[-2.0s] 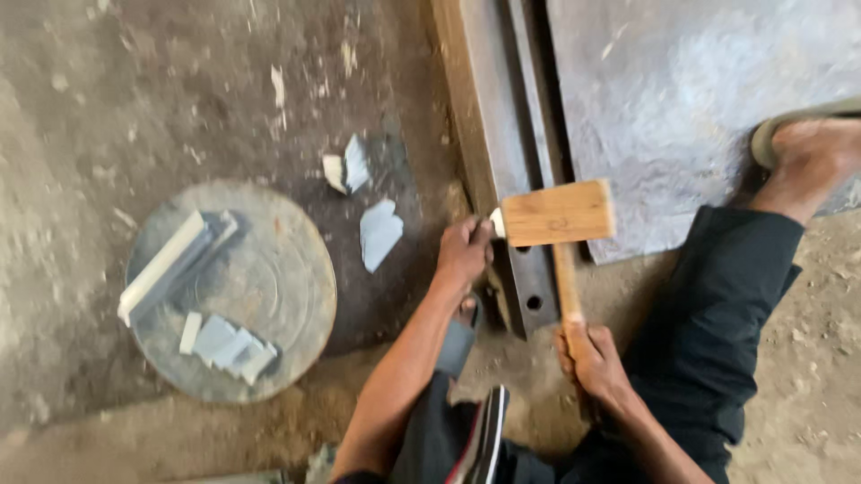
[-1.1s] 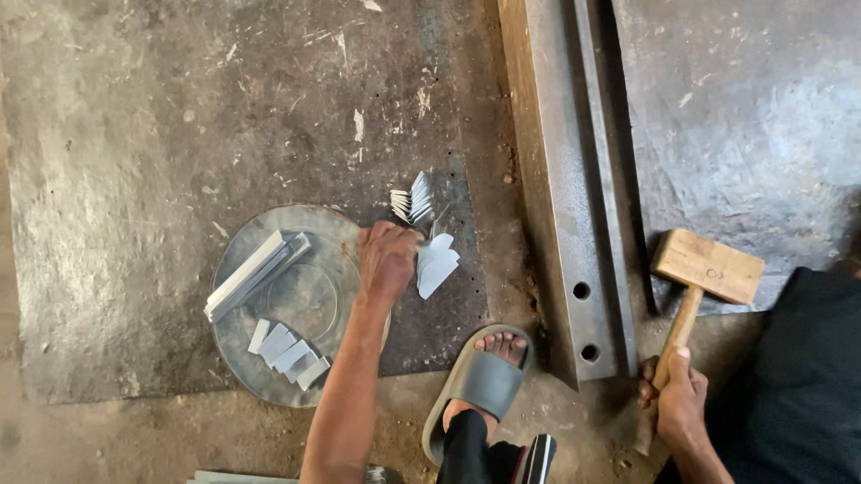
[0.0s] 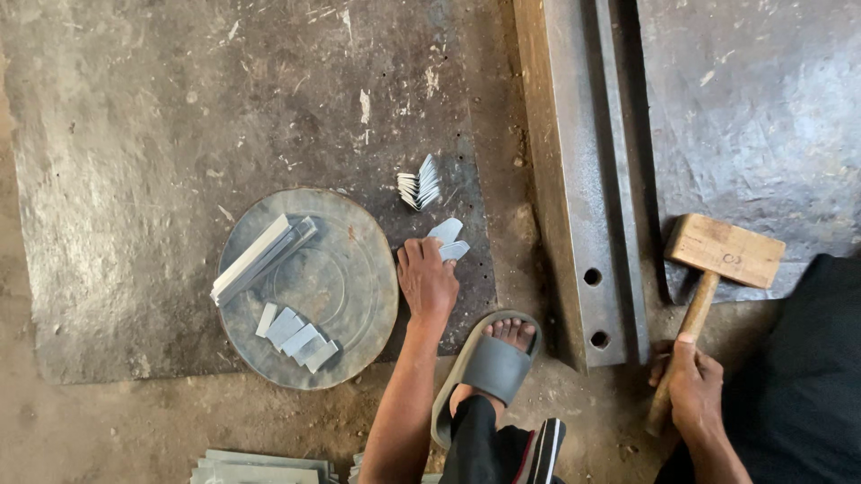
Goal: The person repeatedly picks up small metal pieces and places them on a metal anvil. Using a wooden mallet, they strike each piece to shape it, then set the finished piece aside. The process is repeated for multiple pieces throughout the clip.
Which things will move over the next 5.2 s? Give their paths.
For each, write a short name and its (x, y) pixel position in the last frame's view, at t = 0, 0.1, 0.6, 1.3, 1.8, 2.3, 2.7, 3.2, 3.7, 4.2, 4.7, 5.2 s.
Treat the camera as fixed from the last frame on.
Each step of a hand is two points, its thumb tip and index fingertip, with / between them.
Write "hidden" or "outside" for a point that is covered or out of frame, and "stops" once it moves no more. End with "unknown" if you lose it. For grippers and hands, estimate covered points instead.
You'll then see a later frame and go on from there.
wooden mallet: (717, 266) (718, 266) (719, 266) (719, 266) (719, 266) (719, 266) (728, 270) outside (629, 273) (749, 266) (730, 245) (764, 237)
small angular sheet-metal piece: (451, 251) (452, 254) (472, 281) (479, 278) (566, 317) (559, 274) (563, 261) (567, 257) (564, 252) (571, 278) (593, 341) (579, 293)
left hand: (453, 263)/(439, 243) (453, 262)/(446, 253) (467, 287)/(469, 278) (482, 279)/(481, 278) (556, 309)/(552, 313) (551, 263)/(544, 271) (554, 255)/(560, 261) (561, 250)/(563, 256) (561, 251)/(563, 255) (567, 266)/(569, 271) (577, 301)/(587, 289) (565, 296)/(576, 290)
right hand: (682, 334)/(658, 354) (671, 336)/(673, 345) (502, 325)/(516, 328) (496, 305)/(499, 289) (581, 331)/(587, 332) (675, 334)/(702, 342) (690, 355)/(682, 383) (703, 402)/(670, 399) (654, 385)/(654, 414) (660, 373)/(652, 383) (622, 355)/(623, 360) (607, 317)/(609, 321)

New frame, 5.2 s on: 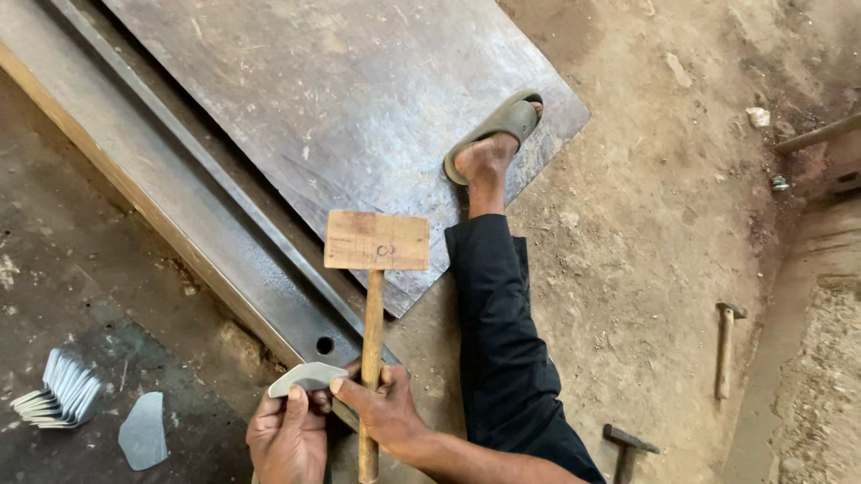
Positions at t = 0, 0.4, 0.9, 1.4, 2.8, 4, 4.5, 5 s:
wooden mallet: (377, 258) (359, 282) (344, 315) (323, 325) (337, 325) (329, 258) (289, 284) (317, 337)
small angular sheet-metal piece: (308, 378) (249, 365) (242, 359) (249, 349) (269, 360) (290, 365) (311, 399) (275, 348)
left hand: (294, 392)/(300, 379) (241, 376)/(246, 367) (233, 352)/(239, 354) (239, 344)/(245, 336) (265, 363)/(269, 363) (282, 373)/(288, 362) (283, 409)/(295, 407) (261, 360)/(274, 368)
right hand: (335, 385)/(341, 384) (366, 398)/(366, 397) (375, 421)/(376, 409) (385, 399)/(382, 417) (395, 392)/(405, 424) (318, 380)/(324, 375) (338, 395)/(341, 381) (367, 397)/(376, 417)

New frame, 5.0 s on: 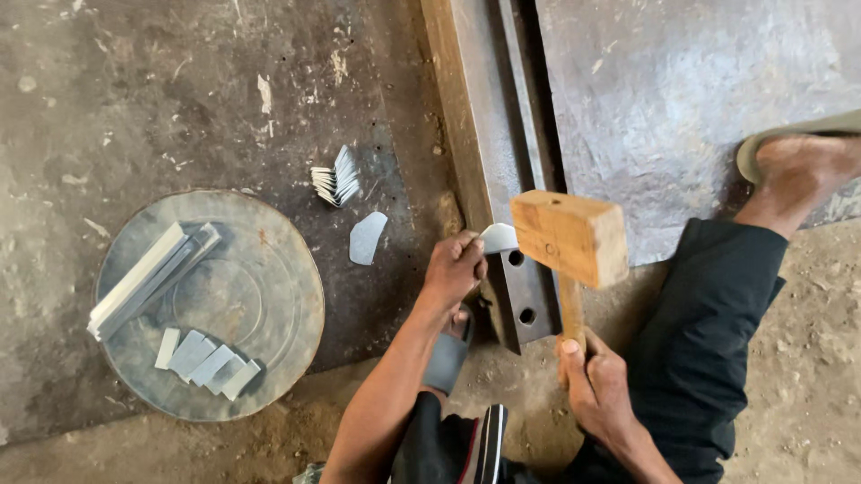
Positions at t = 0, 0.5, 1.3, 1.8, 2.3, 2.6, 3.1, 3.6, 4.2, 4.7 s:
wooden mallet: (569, 254) (540, 247) (561, 255) (534, 248) (531, 252) (553, 244) (648, 262) (628, 240) (637, 238) (625, 247)
small angular sheet-metal piece: (496, 239) (492, 240) (498, 239) (490, 240) (484, 238) (498, 237) (509, 239) (503, 238) (489, 233) (347, 208)
left hand: (481, 243)/(487, 255) (482, 244)/(491, 252) (482, 242)/(488, 259) (484, 241)/(485, 267) (483, 241)/(484, 244) (487, 236)/(491, 248) (494, 240)/(495, 254) (494, 241)/(492, 255) (475, 241)/(480, 245) (338, 220)/(342, 208)
right hand: (567, 333)/(561, 354) (562, 343)/(562, 358) (572, 362)/(569, 377) (572, 354)/(573, 368) (562, 352)/(577, 377) (573, 351)/(565, 373) (595, 343)/(577, 365) (592, 328)/(571, 360) (615, 320)/(587, 343) (612, 311)/(587, 336)

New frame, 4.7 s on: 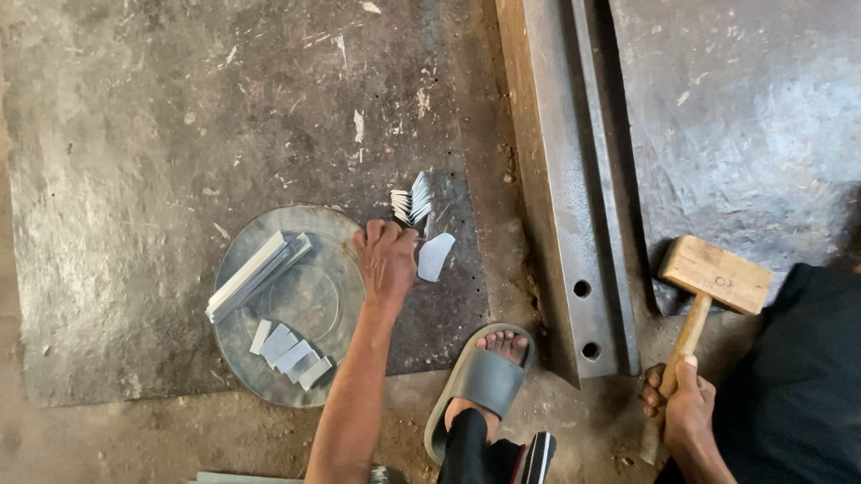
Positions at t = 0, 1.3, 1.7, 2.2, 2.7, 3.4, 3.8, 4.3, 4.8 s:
small angular sheet-metal piece: (435, 257) (452, 264) (451, 269) (455, 260) (461, 279) (458, 287) (482, 287) (562, 313) (549, 282)
left hand: (410, 240)/(414, 230) (455, 285)/(447, 279) (446, 291)/(446, 283) (453, 278)/(442, 258) (455, 286)/(451, 267) (452, 290)/(453, 279) (487, 289)/(490, 285) (549, 308)/(549, 316) (539, 273)/(532, 283)
right hand: (689, 357)/(658, 381) (539, 356)/(550, 320) (487, 317)/(497, 320) (483, 311)/(489, 303) (491, 314)/(496, 306) (485, 330)/(485, 325) (495, 304)/(497, 298) (574, 325)/(575, 326) (665, 360)/(685, 375)

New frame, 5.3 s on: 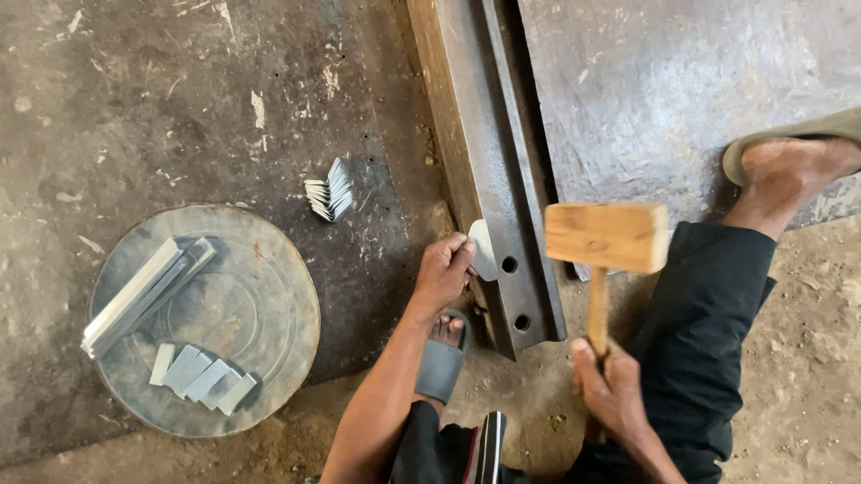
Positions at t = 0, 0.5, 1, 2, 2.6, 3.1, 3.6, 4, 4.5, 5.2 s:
wooden mallet: (604, 254) (594, 266) (612, 282) (620, 256) (615, 256) (619, 255) (558, 262) (603, 267) (606, 287) (579, 238)
small angular sheet-metal piece: (482, 250) (484, 250) (484, 250) (507, 273) (464, 253) (464, 254) (472, 243) (473, 243) (473, 244) (477, 267)
left hand: (475, 245)/(474, 260) (476, 241)/(477, 258) (475, 246)/(475, 261) (489, 278)/(496, 260) (461, 246)/(461, 258) (458, 244)/(463, 253) (466, 239)/(474, 243) (467, 239)/(475, 244) (466, 238)/(475, 242) (475, 259)/(483, 263)
right hand: (575, 344)/(578, 369) (556, 336)/(561, 358) (589, 365)/(574, 375) (537, 291)/(531, 281) (588, 311)/(604, 314) (599, 311)/(592, 338) (570, 364)/(560, 380) (584, 354)/(569, 386) (572, 372)/(572, 384) (547, 331)/(549, 346)

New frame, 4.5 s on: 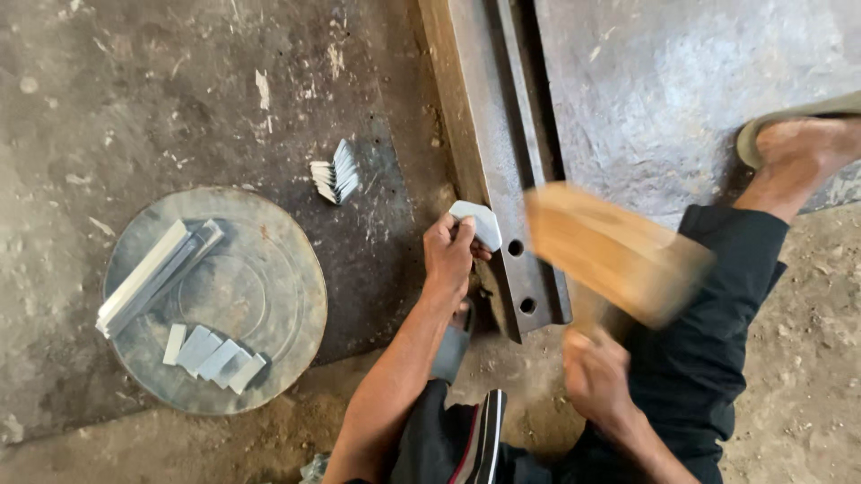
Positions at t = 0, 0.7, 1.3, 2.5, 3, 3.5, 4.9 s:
wooden mallet: (611, 266) (585, 217) (576, 234) (635, 247) (644, 208) (625, 233) (620, 235)
small angular sheet-metal piece: (478, 225) (481, 247) (491, 237) (491, 235) (488, 239) (514, 244) (506, 229)
left hand: (470, 218)/(480, 222) (479, 239)/(487, 243) (486, 232)/(485, 233) (484, 230)/(489, 234) (485, 233)/(490, 243) (503, 243)/(516, 244) (483, 230)/(487, 239)
right hand: (574, 350)/(574, 363) (551, 311)/(552, 326) (580, 320)/(558, 352) (600, 334)/(582, 343) (632, 287)/(603, 322) (524, 266)/(527, 267) (585, 277)/(608, 260)

